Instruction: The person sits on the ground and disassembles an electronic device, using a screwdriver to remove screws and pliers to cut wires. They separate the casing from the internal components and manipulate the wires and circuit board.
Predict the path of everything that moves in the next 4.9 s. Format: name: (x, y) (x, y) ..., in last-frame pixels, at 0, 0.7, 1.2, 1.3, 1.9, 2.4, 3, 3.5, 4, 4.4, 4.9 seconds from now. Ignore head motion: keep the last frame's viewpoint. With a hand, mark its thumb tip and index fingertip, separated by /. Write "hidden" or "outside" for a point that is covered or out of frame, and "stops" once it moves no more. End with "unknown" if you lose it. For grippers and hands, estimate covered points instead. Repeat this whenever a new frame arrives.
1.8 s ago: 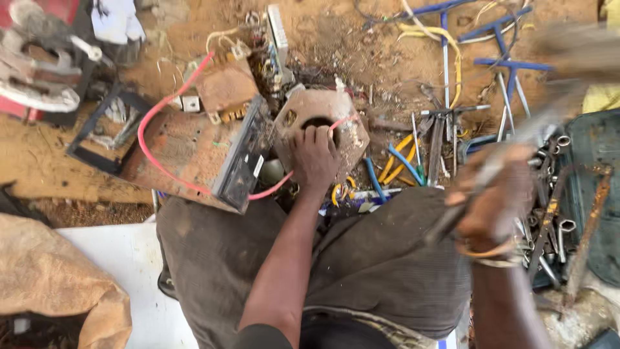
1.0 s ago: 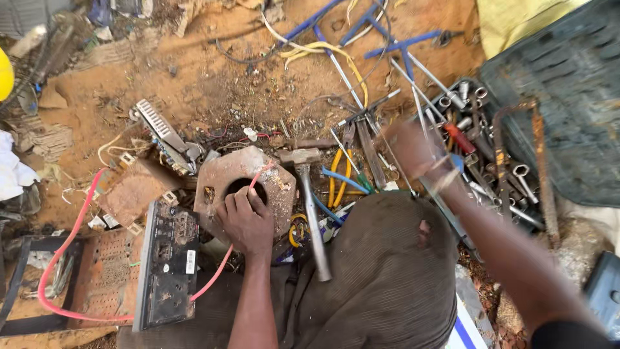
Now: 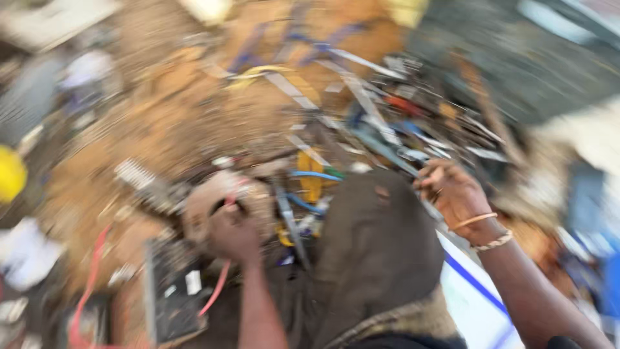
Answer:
red cable: (77, 325) (81, 290) outside (102, 348) (157, 313) (104, 335) outside (79, 277) (110, 225) (85, 238) (66, 252)
rusty metal casing with black end panels: (136, 301) (136, 301) (136, 301) (136, 301) (136, 301) (136, 301) (136, 301) (148, 315) (147, 316) (129, 324) (150, 307)
left hand: (238, 207)/(230, 215) (268, 232)/(262, 227) (287, 275)/(283, 267) (294, 278)/(290, 271) (151, 316)/(162, 312) (104, 330)/(115, 319) (113, 337)/(125, 325) (137, 292)/(150, 286) (124, 249)/(126, 252) (171, 265)/(183, 263) (161, 296)/(159, 288)
right hand: (437, 174)/(432, 163) outside (320, 265)/(305, 239) (323, 260)/(308, 246) (328, 238)/(325, 232) (296, 268)/(294, 270) (233, 305)/(232, 284) (184, 345)/(194, 331) (188, 342)/(202, 327) (175, 337)/(172, 316) (189, 317)/(207, 301)

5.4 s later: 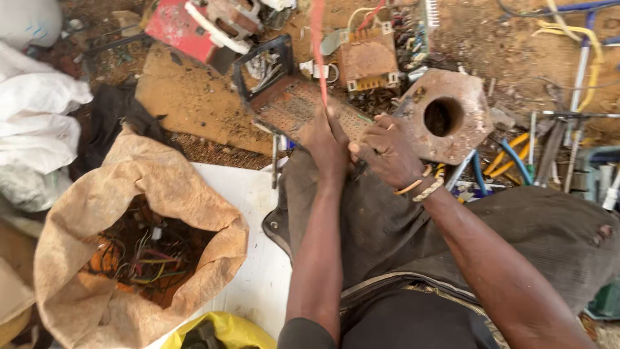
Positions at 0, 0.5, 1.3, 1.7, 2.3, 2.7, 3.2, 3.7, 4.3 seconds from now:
red cable: (318, 19) outside outside (509, 37) stops
rusty metal casing with black end panels: (305, 111) (322, 130) (311, 121) (307, 120) (406, 51) (418, 66) (447, 79) (456, 79) (443, 75)
left hand: (328, 113)/(320, 102) (292, 41)/(291, 33) (279, 112)/(239, 120) (284, 127)/(245, 123) (404, 93)/(338, 55) (480, 107)/(432, 35) (518, 60)/(520, 18) (518, 97)/(529, 58) (479, 57)/(476, 30)
right hand: (354, 150)/(362, 155) (355, 150)/(363, 152) (492, 159)/(504, 146) (393, 141)/(381, 134) (451, 148)/(444, 129) (456, 167)/(460, 143) (422, 170)/(427, 155) (421, 165)/(425, 163) (428, 165)/(431, 156)

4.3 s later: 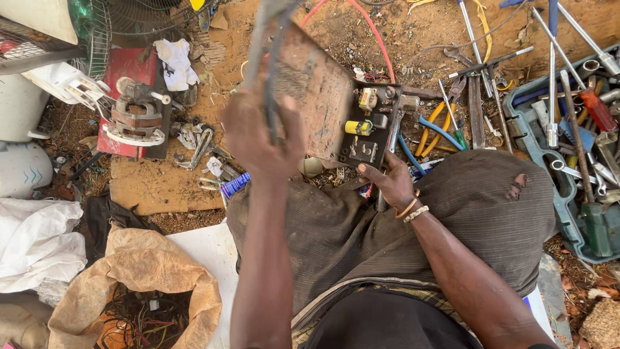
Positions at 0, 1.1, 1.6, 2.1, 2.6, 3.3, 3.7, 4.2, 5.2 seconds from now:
rusty metal casing with black end panels: (315, 95) (268, 97) (261, 96) (253, 90) (258, 98) (252, 104) (247, 141) (247, 126) (247, 124)
long red-handled screwdriver: (582, 87) (582, 87) (582, 87) (565, 92) (539, 135) (411, 141) (401, 149) (375, 209) (369, 220)
left hand: (286, 93)/(269, 76) (334, 142)/(327, 112) (331, 140)/(319, 117) (323, 137)/(310, 110) (318, 148)/(310, 122) (327, 113)/(323, 102) (275, 159)/(252, 150) (289, 154)/(264, 125) (301, 160)/(281, 132)
right hand: (361, 167)/(367, 155) (433, 142)/(434, 138) (480, 103)/(488, 88) (565, 109)/(569, 99) (519, 154)/(517, 139) (427, 160)/(424, 142) (423, 164)/(422, 145) (405, 228)/(406, 205) (390, 239)/(392, 217)

